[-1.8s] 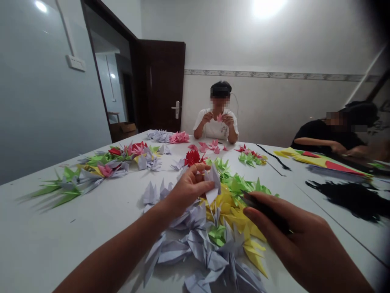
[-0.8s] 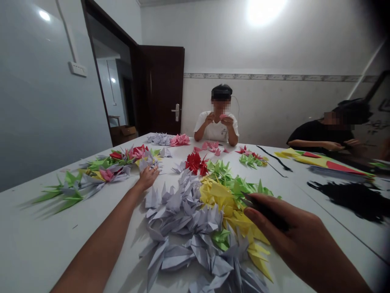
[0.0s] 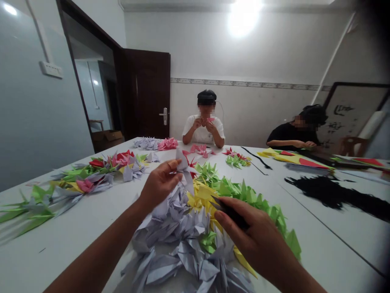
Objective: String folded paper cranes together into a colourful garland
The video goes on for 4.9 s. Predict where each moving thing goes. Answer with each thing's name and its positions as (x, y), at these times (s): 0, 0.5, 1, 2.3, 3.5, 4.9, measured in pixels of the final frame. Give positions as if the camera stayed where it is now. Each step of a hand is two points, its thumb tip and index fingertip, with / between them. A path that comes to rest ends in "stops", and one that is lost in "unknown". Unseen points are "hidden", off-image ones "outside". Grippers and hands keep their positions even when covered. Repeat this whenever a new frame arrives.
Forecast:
black thread snips: (230, 212) (228, 207) (229, 208) (231, 212) (244, 198) (228, 208)
pale lavender paper crane: (185, 169) (214, 190) (219, 194) (203, 183) (192, 222) hidden
left hand: (183, 174)/(181, 162) (205, 204)/(208, 179) (209, 208)/(213, 184) (209, 193)/(207, 184) (193, 208)/(198, 193) (135, 181)/(131, 178)
right hand: (219, 211)/(213, 203) (216, 208)/(220, 220) (217, 206)/(225, 221) (216, 211)/(208, 212) (234, 201)/(231, 194) (216, 208)/(214, 206)

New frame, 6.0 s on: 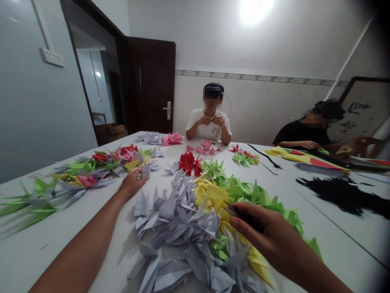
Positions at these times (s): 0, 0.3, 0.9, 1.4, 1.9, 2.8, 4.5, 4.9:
black thread snips: (245, 216) (243, 218) (243, 222) (298, 235) (286, 245) (281, 242) (273, 227) (267, 225)
pale lavender paper crane: (145, 171) (147, 172) (145, 165) (246, 165) (272, 220) (270, 224) (213, 202) (204, 211)
right hand: (232, 218)/(226, 215) (231, 220)/(225, 216) (232, 222)/(226, 223) (280, 242)/(259, 214) (265, 238)/(283, 266) (260, 236)/(257, 252) (262, 229)/(245, 212) unknown

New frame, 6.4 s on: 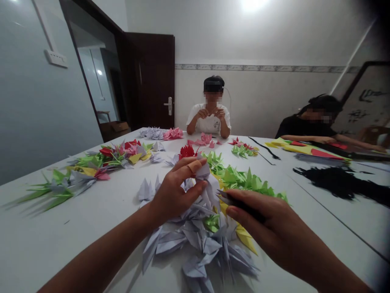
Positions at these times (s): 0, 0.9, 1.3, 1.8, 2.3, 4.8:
black thread snips: (241, 206) (246, 203) (240, 200) (242, 197) (248, 192) (230, 197)
pale lavender paper crane: (207, 181) (225, 185) (231, 189) (228, 182) (198, 160) hidden
left hand: (203, 184)/(208, 163) (207, 192)/(218, 172) (209, 197)/(223, 179) (206, 198)/(220, 180) (198, 173)/(190, 155) (123, 172)/(122, 169)
right hand: (229, 208)/(221, 207) (228, 199)/(230, 216) (227, 197)/(230, 214) (227, 197)/(229, 212) (237, 195)/(226, 192) (223, 202)/(218, 194)

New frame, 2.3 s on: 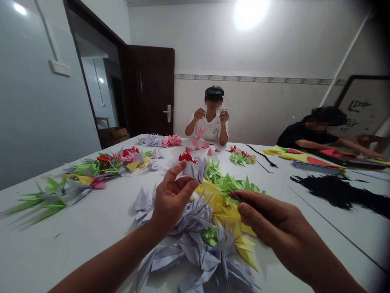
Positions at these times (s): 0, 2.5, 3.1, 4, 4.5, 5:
black thread snips: (245, 203) (228, 207) (235, 216) (234, 210) (247, 219) (241, 219)
green paper crane: hidden (117, 180) (171, 161) (200, 184) (211, 195) (220, 200)
left hand: (196, 181)/(187, 163) (120, 178)/(119, 175) (173, 162)/(165, 157) (208, 192)/(200, 191) (200, 201)/(208, 201) (211, 216)/(216, 220)
right hand: (234, 206)/(224, 202) (221, 211)/(216, 203) (222, 218)/(213, 212) (224, 206)/(217, 208) (233, 215)/(223, 210) (228, 212)/(220, 211)

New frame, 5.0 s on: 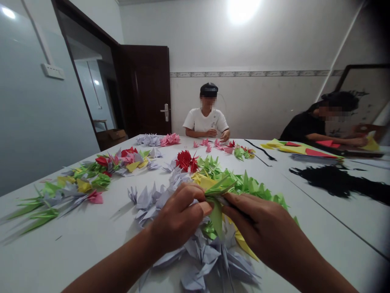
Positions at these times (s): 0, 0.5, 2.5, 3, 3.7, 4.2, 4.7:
black thread snips: (239, 212) (255, 190) hidden hidden (234, 225) (249, 212) (241, 203)
green paper crane: (217, 195) (213, 185) hidden hidden hidden hidden hidden
pale lavender paper crane: (133, 196) (133, 196) (135, 198) (141, 184) (201, 204) (211, 208) (211, 208)
left hand: (208, 211)/(214, 214) (199, 197)/(207, 196) (140, 191)/(137, 190) (137, 179)/(141, 180) (188, 195)/(194, 197) (204, 215)/(209, 196) (213, 233)/(216, 191)
right hand: (226, 206)/(218, 206) (235, 192)/(236, 178) unknown

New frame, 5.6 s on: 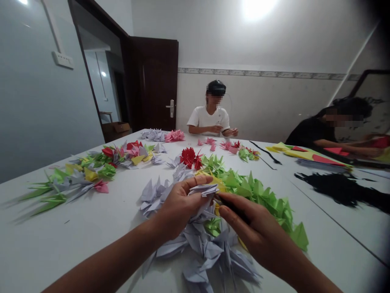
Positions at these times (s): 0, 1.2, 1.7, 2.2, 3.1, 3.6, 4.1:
black thread snips: (233, 208) (238, 206) (240, 209) (252, 193) (253, 195) (256, 190) (254, 195)
pale lavender paper crane: (204, 191) (203, 186) (204, 189) (176, 158) (180, 173) hidden hidden
left hand: (220, 193)/(214, 181) (213, 185)/(209, 184) (209, 188)/(216, 187) (180, 159)/(180, 156) (171, 177)/(179, 166) (158, 166)/(158, 161) unknown
right hand: (220, 207)/(211, 197) (227, 204)/(216, 198) (229, 207)/(215, 198) (243, 195)/(234, 186) (241, 196)/(233, 186) (252, 197)/(245, 186) (244, 198)/(237, 187)

